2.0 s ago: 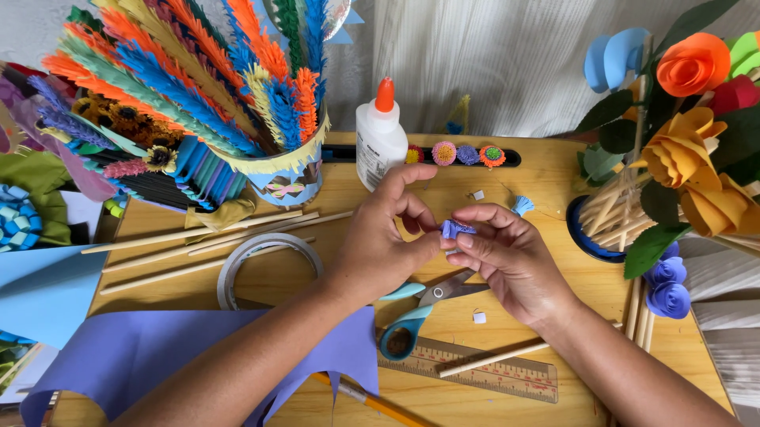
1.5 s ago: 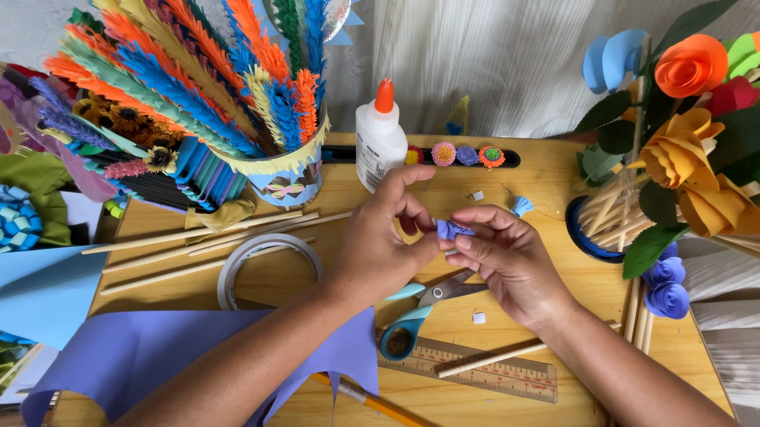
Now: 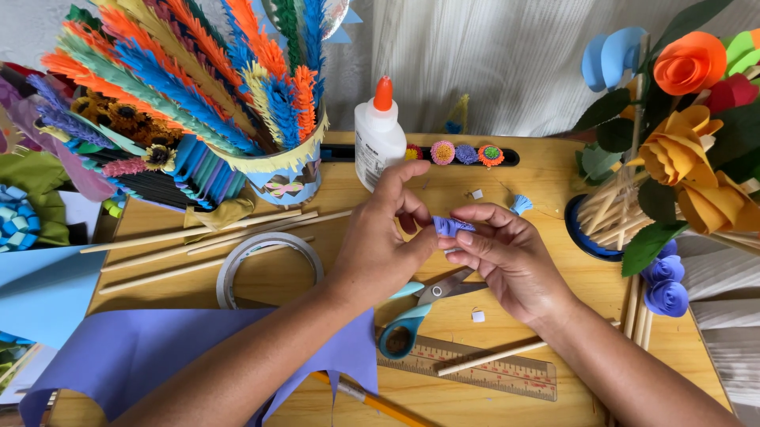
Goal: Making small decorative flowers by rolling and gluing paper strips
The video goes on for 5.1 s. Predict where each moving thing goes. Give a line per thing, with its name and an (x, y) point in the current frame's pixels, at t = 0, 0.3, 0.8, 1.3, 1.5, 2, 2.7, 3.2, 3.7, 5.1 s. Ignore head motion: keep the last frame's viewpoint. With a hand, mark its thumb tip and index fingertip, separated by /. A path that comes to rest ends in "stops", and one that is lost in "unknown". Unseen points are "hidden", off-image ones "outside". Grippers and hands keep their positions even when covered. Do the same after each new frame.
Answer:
small purple and pink fringed paper flower: (452, 227) (460, 218) (466, 215) (470, 216) (472, 218) (475, 219) (466, 221) (466, 219) (465, 218) (461, 223)
left hand: (436, 235)/(427, 170) (432, 228)/(429, 168) (422, 235)/(451, 215) (423, 234)/(457, 212) (424, 231)/(464, 216) (419, 220)/(468, 226) (429, 224)/(439, 166) (465, 226)/(505, 213) (419, 209)/(434, 163) (427, 203)/(439, 180)
right hand: (461, 236)/(453, 215) (473, 223)/(459, 206) (477, 219)/(464, 203) (479, 220)/(467, 205) (481, 222)/(469, 213) (493, 222)/(472, 210) (474, 234)/(471, 191) (458, 248)/(474, 177) (467, 236)/(481, 183) (462, 237)/(459, 207)

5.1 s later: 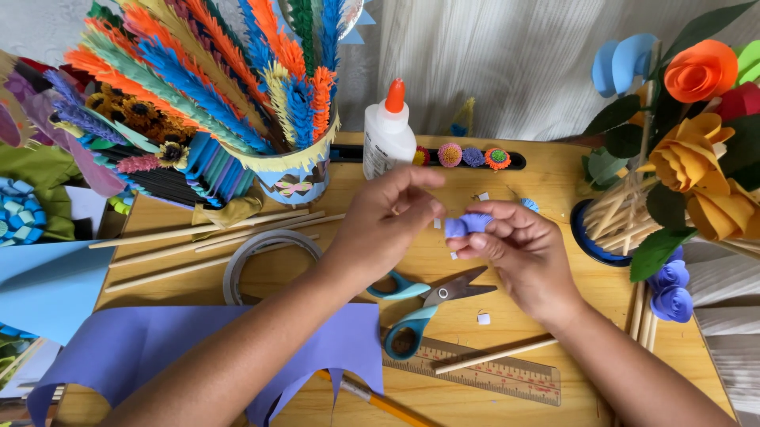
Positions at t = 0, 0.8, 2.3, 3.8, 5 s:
small purple and pink fringed paper flower: (469, 224) (481, 212) (473, 234) (471, 228) (468, 270)
left hand: (436, 204)/(448, 181) (443, 211)/(467, 193) (475, 262)/(471, 229) (476, 246)/(461, 243) (461, 265)/(469, 265)
right hand: (470, 238)/(467, 208) (494, 222)/(479, 204) (483, 239)/(469, 221) (483, 237)/(464, 220) (474, 276)/(457, 256)

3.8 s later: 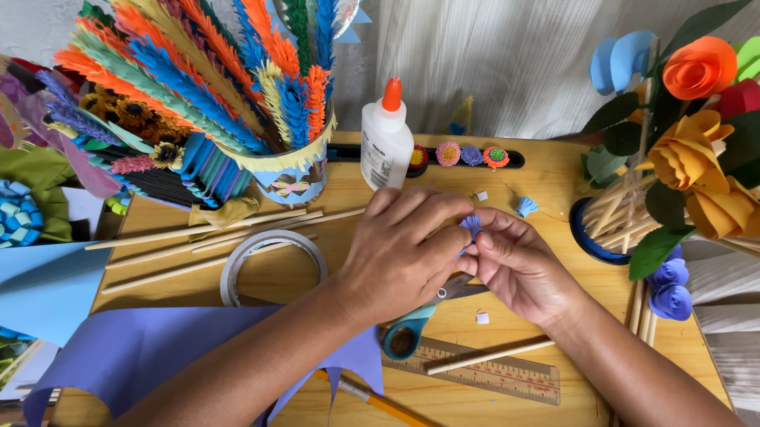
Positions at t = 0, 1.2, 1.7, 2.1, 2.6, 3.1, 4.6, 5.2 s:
small purple and pink fringed paper flower: (470, 228) (467, 269) (463, 248) (464, 242) (469, 235) (470, 244) (458, 256) hidden
left hand: (475, 245)/(460, 243) (461, 265)/(468, 264) (457, 248)/(474, 237) (463, 244)/(476, 232) (459, 244)/(464, 240) (459, 245)/(453, 249) (467, 264)/(496, 193) (469, 235)/(493, 198)
right hand: (482, 237)/(463, 220) (473, 276)/(457, 256) (480, 252)/(476, 225) (480, 244)/(486, 224) (481, 244)/(485, 224) (480, 256)/(486, 234) (458, 275)/(471, 242) (467, 267)/(469, 232)

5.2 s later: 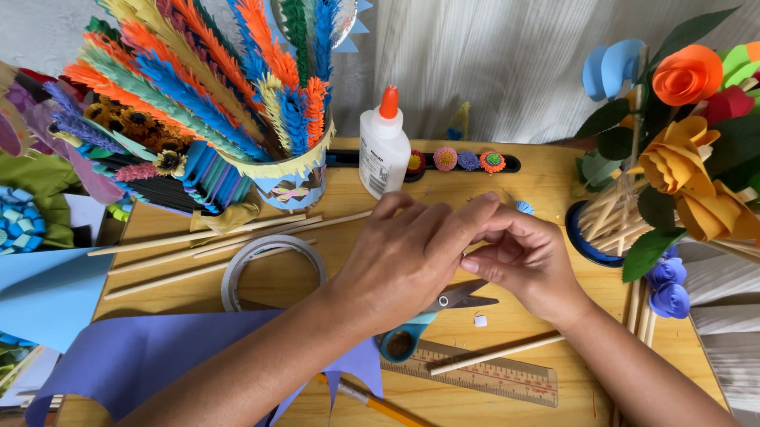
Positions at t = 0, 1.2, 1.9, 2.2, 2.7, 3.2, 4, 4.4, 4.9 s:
small purple and pink fringed paper flower: hidden (472, 228) (470, 225) (468, 233) (465, 237) (464, 242) (461, 239) (459, 242) (461, 230)
left hand: (467, 236)/(490, 199) (442, 215)/(451, 210) (451, 225)/(440, 230) (453, 220)/(452, 222) (460, 239)/(468, 222) (462, 245)/(467, 228) (459, 241)/(459, 225) stops
right hand: (466, 267)/(468, 233) (490, 233)/(486, 219) (485, 232)/(482, 215) (484, 237)/(480, 222) (484, 237)/(474, 221) (479, 237)/(470, 225) (484, 230)/(471, 227) (471, 243)/(469, 233) (469, 242)/(474, 234)

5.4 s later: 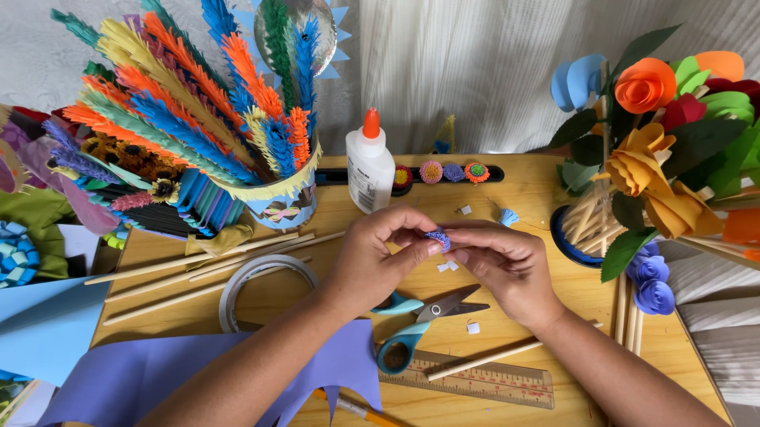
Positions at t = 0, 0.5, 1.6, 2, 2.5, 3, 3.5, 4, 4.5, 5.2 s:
small purple and pink fringed paper flower: (438, 240) (437, 241) (443, 254) (443, 248) (444, 247) (444, 250) (447, 247) (440, 255) stops
left hand: (443, 246)/(439, 230) (439, 246)/(439, 230) (435, 254)/(443, 244) (434, 247)/(440, 236) (432, 244)/(439, 235) (441, 261)/(442, 242) (435, 253)/(440, 240) (432, 244)/(435, 243) (435, 256)/(440, 245) (442, 269)/(442, 247)
right hand: (449, 255)/(442, 236) (448, 258)/(444, 233) (447, 247)/(447, 243) (451, 254)/(448, 239) (438, 265)/(443, 241) (453, 254)/(450, 239) (438, 265)/(443, 239) (431, 274)/(437, 246) (447, 255)/(446, 245) (445, 260)/(448, 244)

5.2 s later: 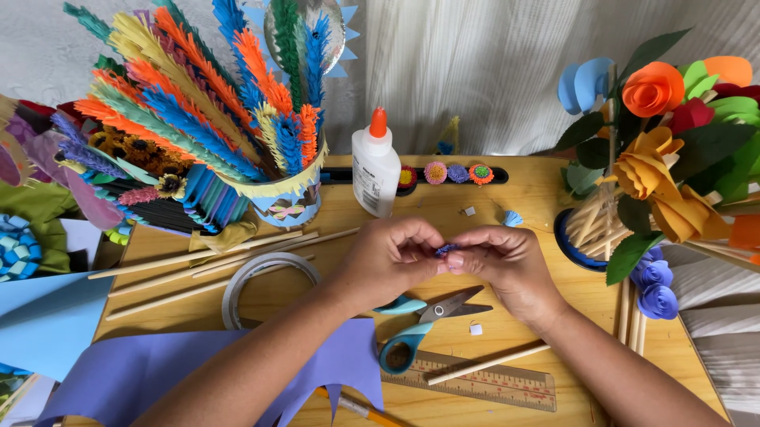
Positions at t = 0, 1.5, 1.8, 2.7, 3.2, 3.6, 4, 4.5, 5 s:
left hand: (446, 269)/(446, 247) (442, 259)/(443, 239) (442, 259)/(444, 241) (438, 249)/(443, 240) (434, 245)/(437, 233) (438, 246)/(444, 238) stops

